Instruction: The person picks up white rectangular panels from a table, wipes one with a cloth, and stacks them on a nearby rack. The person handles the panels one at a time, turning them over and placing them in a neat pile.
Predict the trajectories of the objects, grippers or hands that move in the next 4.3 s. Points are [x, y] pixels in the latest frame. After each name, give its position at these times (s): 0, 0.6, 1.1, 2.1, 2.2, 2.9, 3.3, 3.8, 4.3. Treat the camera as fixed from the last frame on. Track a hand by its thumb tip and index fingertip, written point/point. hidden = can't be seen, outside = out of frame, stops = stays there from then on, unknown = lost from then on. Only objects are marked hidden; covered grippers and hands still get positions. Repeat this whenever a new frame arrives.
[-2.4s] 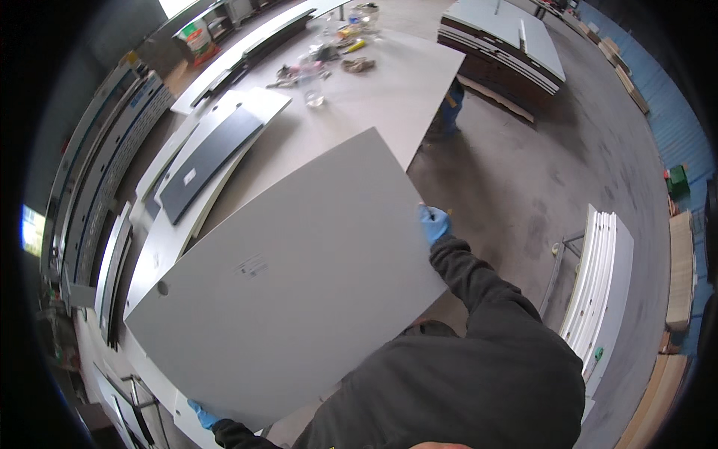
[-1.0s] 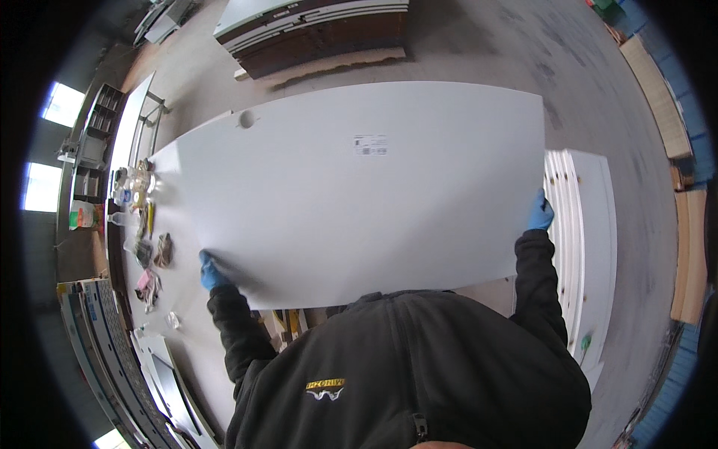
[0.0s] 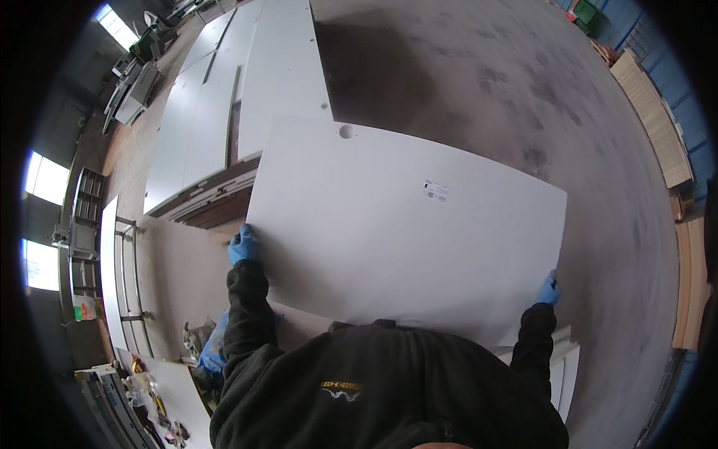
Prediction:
large wide white panel: [404, 230] [427, 64] [404, 22] outside outside outside outside outside outside
left hand: [244, 224]/[249, 232] [317, 48]/[317, 60] [313, 38]/[314, 47] [304, 11]/[306, 17] [304, 11]/[305, 17] [295, 9]/[303, 13] stops
right hand: [554, 270]/[553, 272] [546, 120]/[544, 129] [487, 24]/[490, 31] outside outside outside outside outside outside

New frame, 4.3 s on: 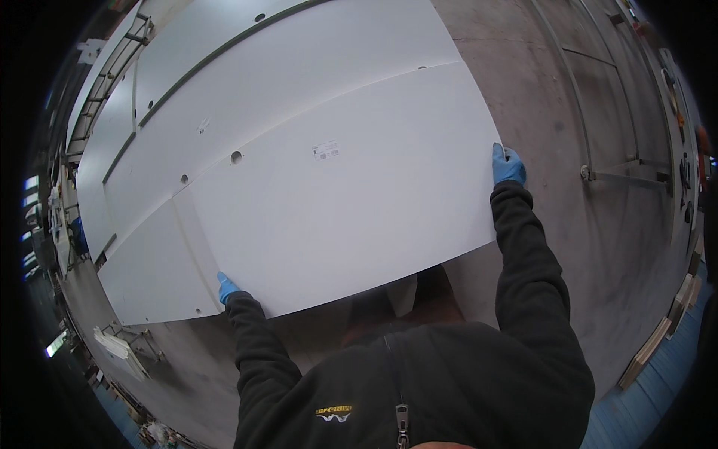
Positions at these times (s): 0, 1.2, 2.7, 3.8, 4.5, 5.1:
large wide white panel: [346, 196] [344, 195] [343, 193] [333, 198] [348, 196] [363, 178]
left hand: [219, 271]/[235, 277] [307, 222]/[272, 214] [267, 286]/[267, 303] [250, 297]/[251, 309] [281, 284]/[278, 280] [279, 246]/[260, 254]
right hand: [497, 145]/[500, 154] [577, 141]/[572, 134] [494, 188]/[501, 180] [503, 173]/[507, 170] [500, 175]/[503, 173] [488, 180]/[496, 172]

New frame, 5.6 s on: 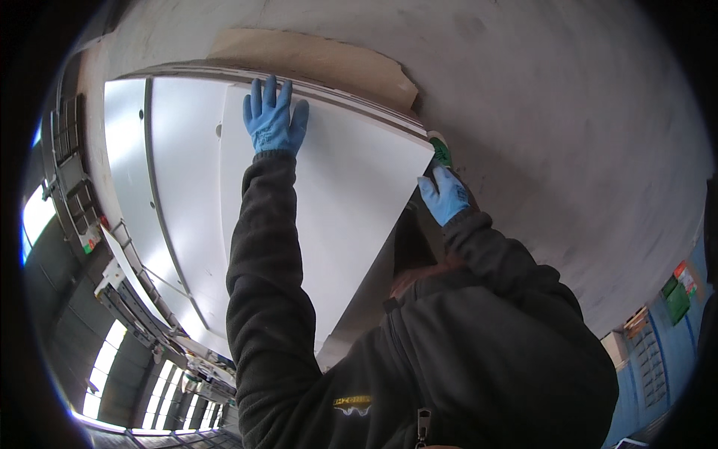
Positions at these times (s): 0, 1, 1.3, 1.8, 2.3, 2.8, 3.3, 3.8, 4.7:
large wide white panel: [325, 196] [328, 199] [330, 198] [321, 198] [322, 197] [319, 186] [298, 202] [311, 230] [311, 229]
left hand: [301, 106]/[288, 86] [276, 89]/[264, 87] [254, 93]/[230, 96] [237, 105]/[222, 117] [239, 105]/[220, 115] [244, 111]/[217, 113] [265, 252]/[256, 263] [326, 328]/[328, 332] [328, 324]/[336, 323]
right hand: [420, 179]/[429, 166] [415, 170]/[424, 175] [416, 169]/[424, 176] [416, 167]/[424, 175] [417, 167]/[425, 175] [422, 161]/[435, 138] [425, 155]/[425, 135] [445, 129]/[444, 118] [463, 100]/[463, 94]

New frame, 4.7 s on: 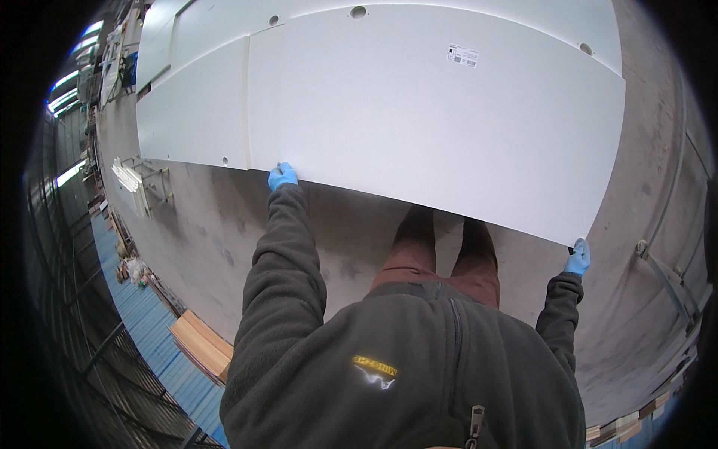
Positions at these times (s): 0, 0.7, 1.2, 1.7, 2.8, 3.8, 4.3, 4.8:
large wide white panel: [438, 112] [422, 111] [419, 116] [424, 116] [432, 106] [419, 116] [409, 91] [409, 91]
left hand: [283, 162]/[284, 170] [327, 188]/[318, 182] [297, 172]/[308, 177] [301, 168]/[310, 174] [298, 170]/[307, 169] [334, 170]/[336, 168] [328, 232]/[335, 231] [240, 239]/[246, 236]
right hand: [581, 241]/[580, 237] [586, 238]/[585, 234] [593, 235]/[591, 232] [590, 232]/[589, 229] [577, 233]/[560, 226] [582, 228]/[566, 220] [460, 201]/[460, 207] [262, 216]/[272, 210]

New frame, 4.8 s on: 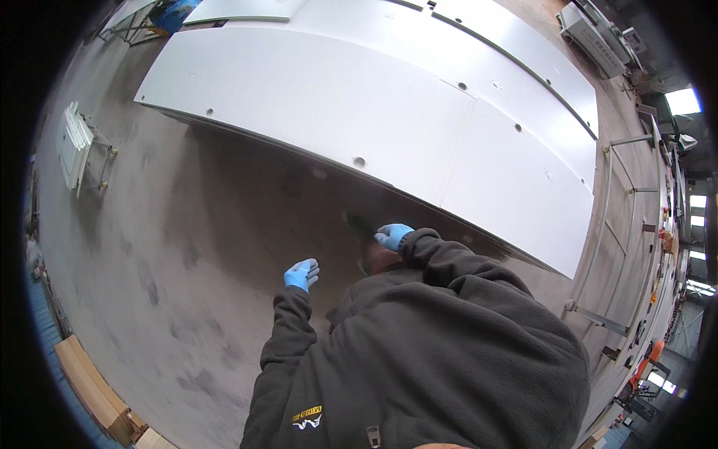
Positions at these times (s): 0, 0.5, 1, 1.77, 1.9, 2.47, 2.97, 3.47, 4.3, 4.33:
left hand: [309, 261]/[313, 261] [220, 274]/[227, 275] [157, 252]/[159, 254] [113, 196]/[114, 197] [106, 193]/[107, 193] [93, 139]/[95, 140] [97, 105]/[97, 107] [115, 49]/[113, 50] [122, 27]/[123, 28] [123, 24]/[124, 25]
right hand: [377, 237]/[379, 236] [241, 188]/[250, 189] [167, 179]/[174, 181] [126, 128]/[132, 126] [122, 125]/[128, 123] [129, 100]/[133, 101] [118, 69]/[121, 71] [124, 65]/[127, 67] [127, 23]/[130, 23] [127, 22]/[130, 22]

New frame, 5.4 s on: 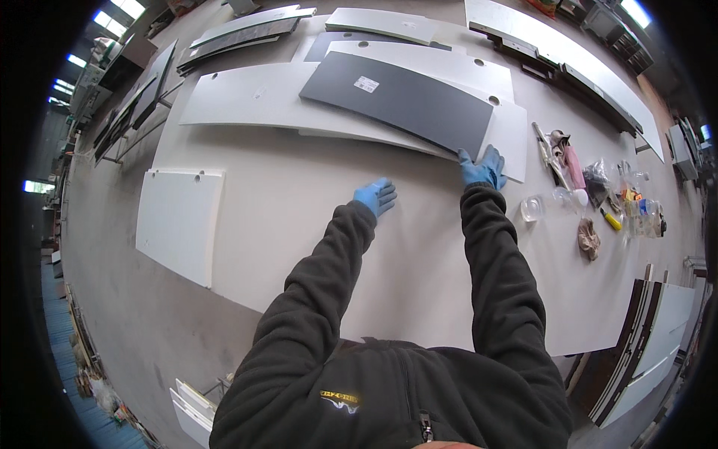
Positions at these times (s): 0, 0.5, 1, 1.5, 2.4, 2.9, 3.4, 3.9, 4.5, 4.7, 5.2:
small dark gray panel: [398, 99] [385, 106] [369, 105] [238, 167] [193, 222] [194, 213] stops
long narrow white panel: [342, 103] [342, 103] [342, 103] [342, 103] [332, 101] [334, 104] [353, 108] [336, 119] [298, 228] [330, 283] [420, 368]
left hand: [385, 177]/[390, 183] [384, 137]/[397, 141] [383, 143]/[388, 142] [247, 194]/[248, 186] [201, 238]/[206, 237] [219, 148]/[225, 149] [249, 114]/[254, 115] [216, 127]/[221, 126] [146, 246]/[154, 237] [167, 299]/[174, 289] [279, 375]/[282, 370]
right hand: [463, 155]/[490, 148] [441, 193]/[447, 191] [424, 181]/[426, 174] [313, 210]/[308, 208] [475, 160]/[467, 168] [473, 158]/[463, 158] [469, 154]/[467, 154] [468, 158]/[465, 158] [455, 284]/[448, 287] [482, 331]/[475, 331] [537, 379]/[533, 370]

